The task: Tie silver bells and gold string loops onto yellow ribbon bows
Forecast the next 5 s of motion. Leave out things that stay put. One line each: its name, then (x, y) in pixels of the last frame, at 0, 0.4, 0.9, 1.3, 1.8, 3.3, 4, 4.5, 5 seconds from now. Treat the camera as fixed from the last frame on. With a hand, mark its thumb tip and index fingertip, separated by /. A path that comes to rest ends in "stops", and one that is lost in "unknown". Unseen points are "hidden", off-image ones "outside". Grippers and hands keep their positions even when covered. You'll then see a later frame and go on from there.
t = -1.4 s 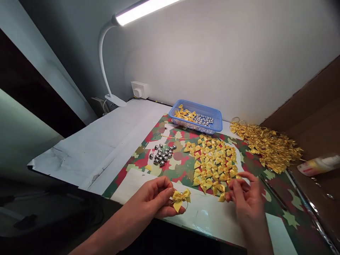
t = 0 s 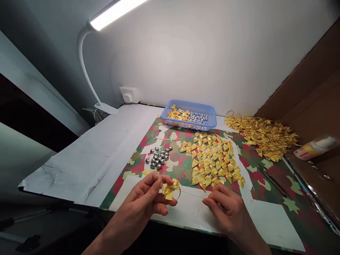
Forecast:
yellow ribbon bow with gold loop: (171, 191) (174, 188) (169, 192) (169, 199) (166, 194) (202, 202) (202, 204) (203, 207) (197, 190)
small dark thread snips: (272, 180) (272, 180) (272, 180) (272, 180) (272, 180) (217, 218) (218, 215) (214, 210) (264, 193)
length of thin gold string: (192, 196) (195, 201) (200, 207) (194, 200) (204, 195) (227, 191) (228, 191) (227, 192) (248, 190)
left hand: (168, 179)/(168, 187) (180, 181)/(169, 183) (174, 184)/(165, 160) (173, 190)/(173, 170) (167, 188)/(168, 170) (200, 206)/(200, 188) (197, 211)/(203, 190) (197, 212)/(201, 190) (198, 192)/(195, 171)
right hand: (206, 196)/(211, 210) (210, 201)/(213, 214) (210, 206)/(212, 220) (213, 202)/(219, 216) (240, 199)/(245, 209) (218, 228)/(210, 208) (217, 225)/(210, 206) (217, 219)/(208, 211) (264, 199)/(262, 191)

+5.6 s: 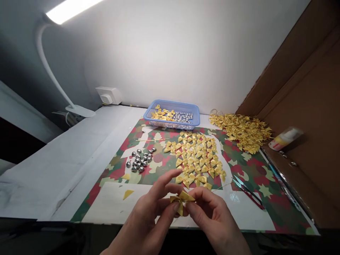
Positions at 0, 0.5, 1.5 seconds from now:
yellow ribbon bow with gold loop: (182, 200) (176, 200) (178, 180)
left hand: (175, 201)/(181, 172) (177, 205)/(186, 200) (171, 183)/(171, 179)
right hand: (186, 205)/(184, 211) (188, 200)/(183, 199) (194, 183)/(188, 182)

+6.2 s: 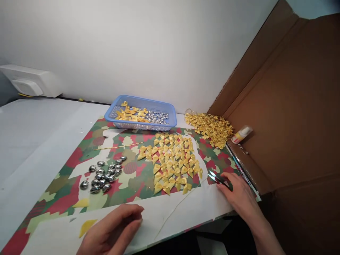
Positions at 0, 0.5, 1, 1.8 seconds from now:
small dark thread snips: (220, 181) (231, 172) (233, 176) (243, 193)
length of thin gold string: (181, 202) (183, 200) (187, 198) (174, 208)
right hand: (220, 182)/(219, 179) (233, 175)/(230, 173) (215, 173)/(217, 180) (207, 172)/(206, 185)

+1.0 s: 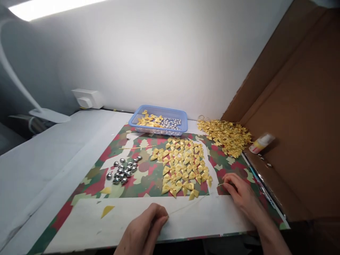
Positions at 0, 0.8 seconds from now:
small dark thread snips: (247, 186) (245, 201)
length of thin gold string: (193, 200) (173, 202)
left hand: (164, 212)/(163, 225) (147, 210)/(142, 223)
right hand: (227, 181)/(228, 188) (207, 174)/(208, 188)

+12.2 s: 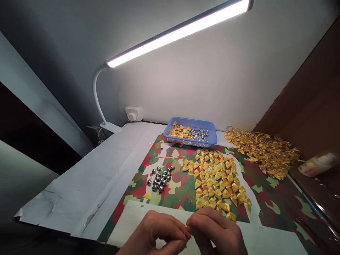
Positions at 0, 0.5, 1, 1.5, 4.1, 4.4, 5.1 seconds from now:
length of thin gold string: hidden (184, 223) (183, 227) (189, 220) (182, 242) (181, 236) (190, 223)
left hand: (185, 246)/outside (185, 231)/(173, 234) (183, 229)/(165, 227) (182, 237)/(161, 233) outside/(172, 251) (181, 247)/(162, 241) (177, 238)/(163, 233)
right hand: (192, 223)/(190, 234) (195, 225)/(190, 229) (194, 229)/(190, 236) (212, 218)/(207, 223) unknown

